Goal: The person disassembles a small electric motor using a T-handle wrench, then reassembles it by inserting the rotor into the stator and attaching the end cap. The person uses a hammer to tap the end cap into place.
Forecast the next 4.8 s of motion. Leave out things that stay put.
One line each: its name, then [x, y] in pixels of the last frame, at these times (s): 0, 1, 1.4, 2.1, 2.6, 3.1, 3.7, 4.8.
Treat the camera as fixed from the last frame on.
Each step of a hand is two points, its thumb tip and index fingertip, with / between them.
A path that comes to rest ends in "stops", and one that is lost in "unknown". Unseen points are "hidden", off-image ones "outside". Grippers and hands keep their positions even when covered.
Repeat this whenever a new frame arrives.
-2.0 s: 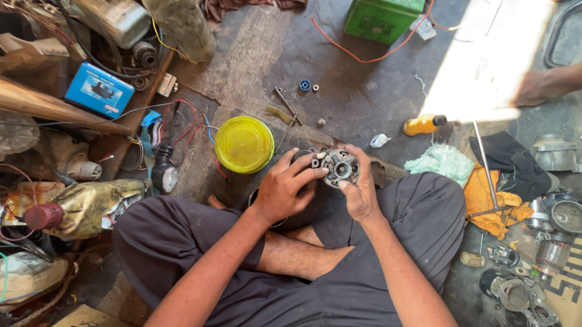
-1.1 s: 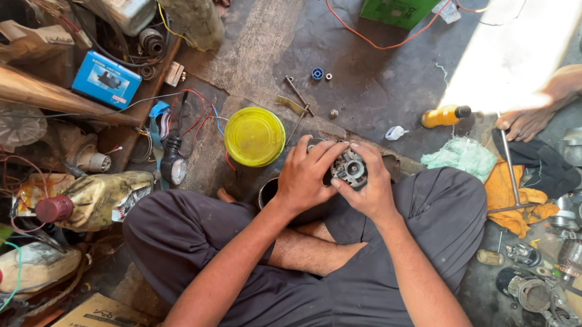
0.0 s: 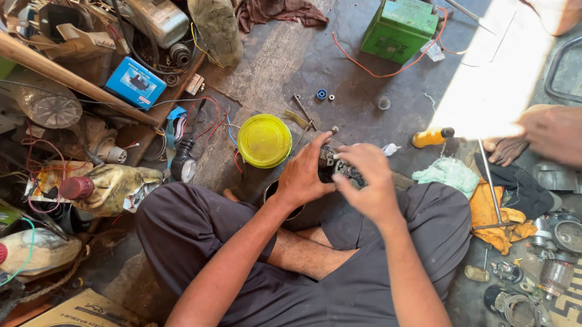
starter motor body with brush holder: [342, 167] [335, 165] [334, 164] [349, 172] [353, 169] [356, 169] [353, 172] [360, 169]
left hand: [339, 186]/[328, 131] [328, 167]/[326, 143] [326, 168]/[325, 139] [331, 163]/[327, 148] [333, 162]/[330, 152] [330, 171]/[335, 150] [326, 172]/[337, 152] [331, 168]/[335, 146]
right hand: [343, 172]/[346, 155] [331, 166]/[330, 152] [330, 165]/[328, 152] [364, 157]/[364, 143] [419, 151]/[423, 145] [349, 192]/[366, 145] [343, 186]/[363, 152] [351, 185]/[367, 147]

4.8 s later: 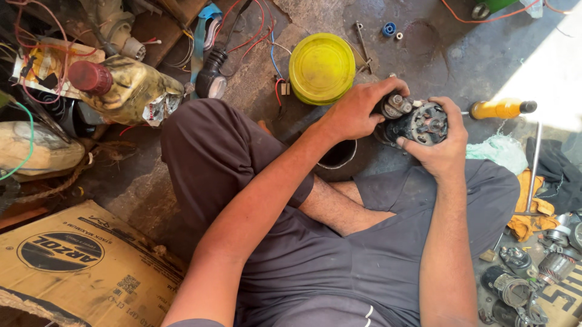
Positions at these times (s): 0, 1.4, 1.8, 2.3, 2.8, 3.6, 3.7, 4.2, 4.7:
left hand: [385, 115]/[403, 90] [402, 111]/[406, 95] [397, 112]/[400, 101] [400, 111]/[407, 97] [399, 112]/[405, 97] [397, 111]/[401, 97] stops
right hand: [399, 139]/[433, 100] [391, 141]/[431, 105] [450, 140]/[461, 112] [452, 135]/[458, 123] [423, 139]/[439, 119] [420, 139]/[426, 116] [417, 141]/[425, 117] [464, 144]/[468, 135] [468, 151]/[475, 145]

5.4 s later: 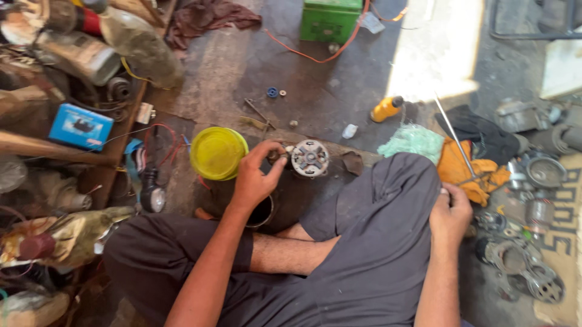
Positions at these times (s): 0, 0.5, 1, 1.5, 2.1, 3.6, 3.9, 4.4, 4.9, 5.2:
starter motor body with brush holder: [306, 158] [304, 159] [311, 160] [318, 160] [314, 157] [295, 152] [289, 152] [290, 147] [308, 159] [313, 161]
hollow cylindrical stator housing: [260, 211] [260, 211] [248, 208] [265, 209] [294, 211] stops
mint green cloth: [412, 143] [412, 143] [412, 143] [412, 143] [412, 143] [400, 138] [434, 116] [462, 119] stops
round grey motor end cap: hidden hidden hidden hidden hidden hidden [398, 132] [398, 132] [445, 135] [526, 171]
left hand: [283, 160]/[278, 149] [282, 164]/[278, 154] [291, 165]/[289, 154] [296, 160]/[292, 152] [293, 154]/[289, 145] [272, 154]/[267, 144] [265, 155]/[260, 144] [266, 154]/[261, 145] [286, 162]/[280, 150] [291, 165]/[286, 155]
right hand: [442, 189]/[444, 183] [327, 187]/[328, 180] [287, 235]/[289, 195] [264, 228]/[274, 187] [287, 227]/[309, 188] [398, 155]/[410, 134] [428, 124]/[429, 122] [430, 145]/[464, 134] [447, 130]/[453, 113] outside/[546, 145]

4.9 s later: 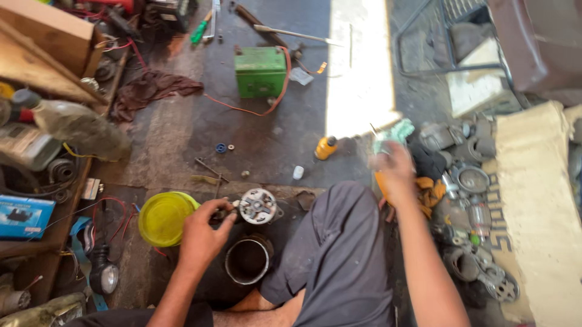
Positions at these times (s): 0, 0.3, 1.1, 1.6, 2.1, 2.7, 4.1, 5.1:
starter motor body with brush holder: [256, 206] [260, 208] [250, 214] [252, 213] [248, 209] [243, 217] [244, 220] [239, 216]
round grey motor end cap: [382, 162] [437, 188] [355, 260] [342, 222] [269, 211] [260, 207] stops
left hand: [233, 213]/[227, 202] [238, 215]/[233, 206] [231, 222]/[225, 213] [233, 219]/[227, 211] [233, 215]/[229, 207] [235, 217]/[231, 209] [237, 216]/[232, 209] [252, 236]/[239, 195]
right hand: [379, 158]/[383, 142] [478, 199]/[442, 163] [413, 300]/[348, 210] [355, 265]/[326, 184] [260, 235]/[259, 192] [263, 230]/[244, 193] [255, 233]/[257, 191] [399, 235]/[413, 232]

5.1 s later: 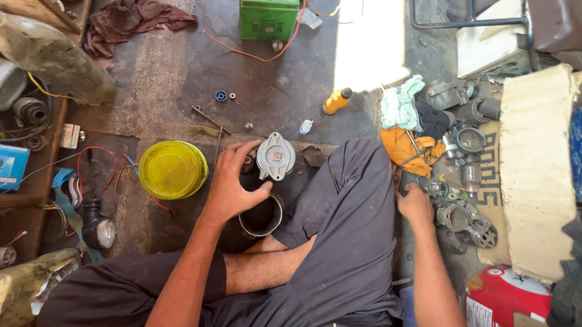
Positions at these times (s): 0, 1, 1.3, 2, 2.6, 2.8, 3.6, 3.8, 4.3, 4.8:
pink-handled pliers: hidden [444, 158] [354, 161] [293, 174] [292, 175] [293, 175] [384, 143] [393, 143] hidden hidden
left hand: [269, 185]/[257, 141] [280, 190]/[260, 143] [280, 191]/[260, 144] [280, 190]/[258, 145] [280, 190]/[257, 145] [279, 189]/[257, 145] [270, 184]/[253, 146] [270, 184]/[255, 146] [267, 182]/[252, 147] [265, 178]/[251, 144]
right hand: [396, 190]/[408, 187] [456, 189]/[444, 165] [365, 192]/[356, 176] [309, 186]/[308, 196] [307, 187]/[306, 197] [307, 188]/[305, 198] [382, 147]/[391, 157] [399, 151]/[408, 155] [317, 126]/[318, 119] [238, 108]/[235, 102]

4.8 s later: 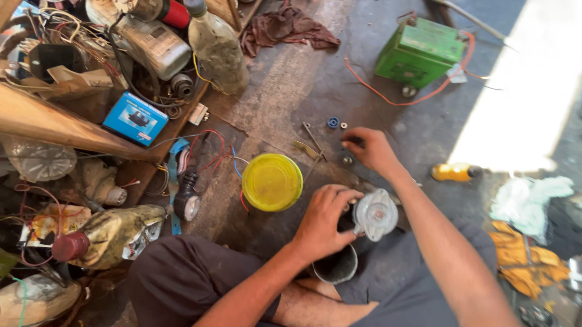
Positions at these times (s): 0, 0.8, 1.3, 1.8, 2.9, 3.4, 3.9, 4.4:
starter motor body with brush holder: [353, 216] [352, 213] [355, 217] [353, 215] [362, 211] [373, 207] [370, 199] [358, 200]
round grey motor end cap: [376, 214] [375, 211] [378, 216] [377, 213] [379, 214] [368, 190] [366, 188] [377, 197]
left hand: [357, 233]/[359, 195] [356, 229]/[358, 193] [362, 235]/[361, 198] [360, 233]/[359, 198] [372, 240]/[371, 189] [365, 216]/[367, 165] [365, 217]/[359, 162] [375, 224]/[367, 172]
right hand: [345, 144]/[345, 137] [381, 143]/[384, 140] [412, 212]/[415, 202] [427, 205]/[430, 201] [384, 252]/[393, 251] outside [390, 196]/[382, 181] [375, 200]/[369, 183]

